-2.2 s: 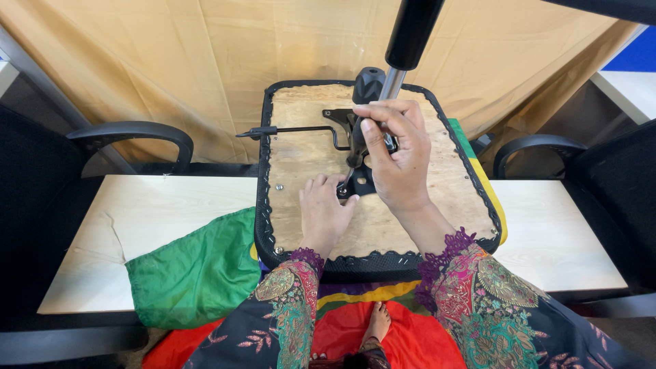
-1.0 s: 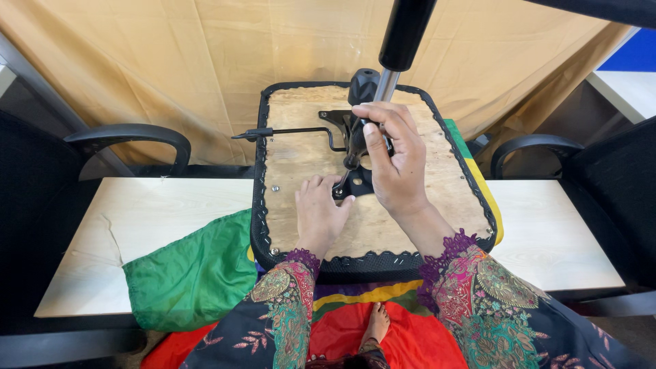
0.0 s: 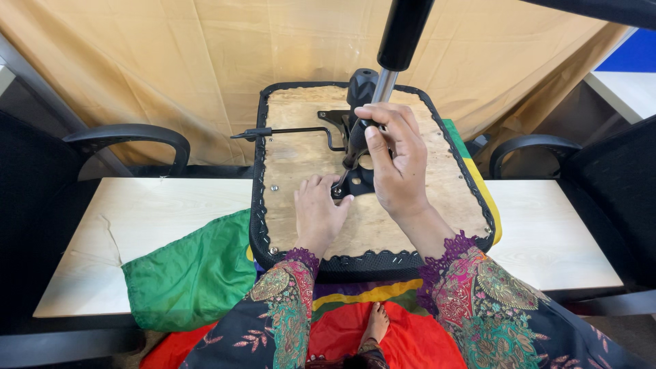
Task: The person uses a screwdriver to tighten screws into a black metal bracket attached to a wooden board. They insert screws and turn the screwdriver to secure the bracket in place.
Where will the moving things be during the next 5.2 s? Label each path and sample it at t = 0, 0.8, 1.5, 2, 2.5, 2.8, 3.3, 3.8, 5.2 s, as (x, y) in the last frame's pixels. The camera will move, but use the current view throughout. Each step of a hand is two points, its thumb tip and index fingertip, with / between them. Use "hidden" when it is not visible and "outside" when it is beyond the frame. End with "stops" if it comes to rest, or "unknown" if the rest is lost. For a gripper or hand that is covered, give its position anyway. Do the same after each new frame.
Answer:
right hand: (369, 129)/(359, 114) (367, 127)/(362, 112) (354, 133)/(352, 118) (367, 127)/(356, 115) (363, 125)/(355, 110) (351, 129)/(355, 113) (351, 129)/(352, 117) (368, 123)/(359, 112) (351, 131)/(352, 117)

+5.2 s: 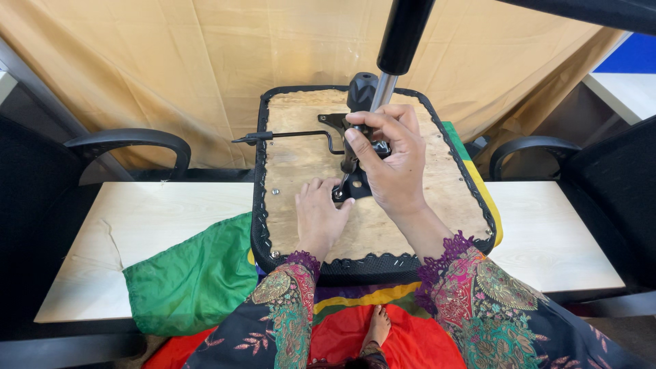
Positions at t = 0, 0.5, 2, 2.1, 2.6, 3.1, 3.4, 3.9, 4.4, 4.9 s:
right hand: (350, 133)/(351, 119) (355, 130)/(356, 117) (359, 129)/(354, 114) (366, 128)/(358, 112) (360, 130)/(355, 117) (356, 132)/(356, 121) (367, 131)/(356, 116) (366, 129)/(362, 111) (348, 135)/(346, 122) (345, 137)/(342, 123)

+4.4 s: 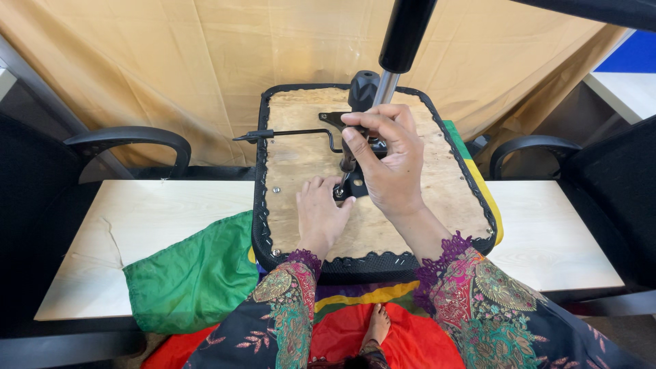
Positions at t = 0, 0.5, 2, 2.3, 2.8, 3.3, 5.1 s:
right hand: (349, 133)/(347, 120) (346, 135)/(343, 121) (370, 128)/(363, 110) (367, 131)/(356, 118) (354, 133)/(350, 120) (350, 135)/(351, 123) (355, 133)/(358, 120)

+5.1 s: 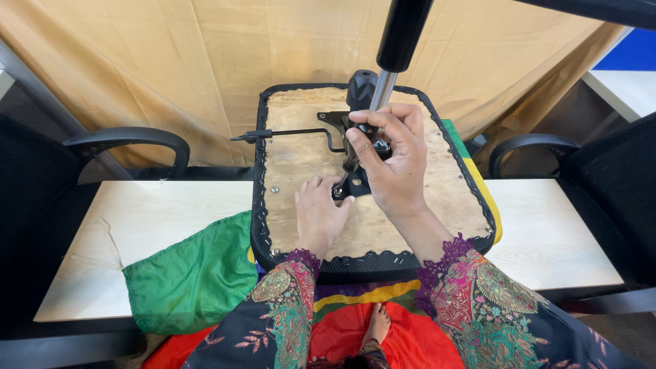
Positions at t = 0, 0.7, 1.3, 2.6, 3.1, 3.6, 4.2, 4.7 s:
black-handled screwdriver: (352, 154) (350, 153) (350, 152) (352, 156) (398, 147) (461, 154) (426, 167) (422, 163)
right hand: (352, 132)/(355, 118) (349, 134)/(350, 119) (350, 130)/(352, 115) (354, 145)/(353, 115) (424, 130)/(444, 102) (472, 160)/(501, 158) (426, 187)/(443, 180) (406, 169)/(412, 166)

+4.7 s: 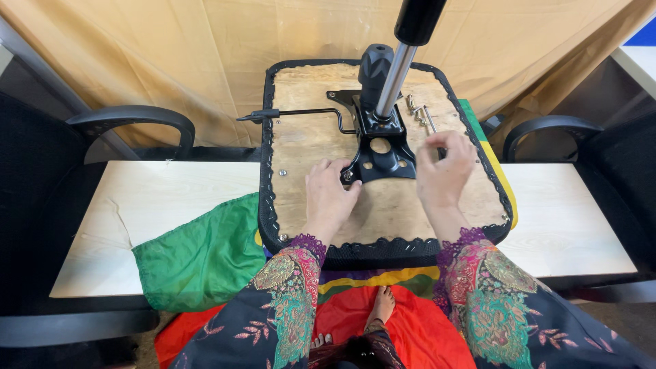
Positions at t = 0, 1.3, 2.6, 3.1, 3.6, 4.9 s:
silver screw: (347, 175) (341, 165) (341, 163) (342, 163) hidden hidden
left hand: (359, 183)/(349, 164) (324, 180)/(336, 155) (329, 182)/(336, 159) (329, 182)/(337, 160) (329, 185)/(336, 161) (326, 180)/(336, 159)
right hand: (420, 148)/(427, 145) (349, 173)/(348, 168) (348, 169)/(350, 168) (345, 167)/(351, 166) (345, 165)/(354, 165) (345, 171)/(355, 169)

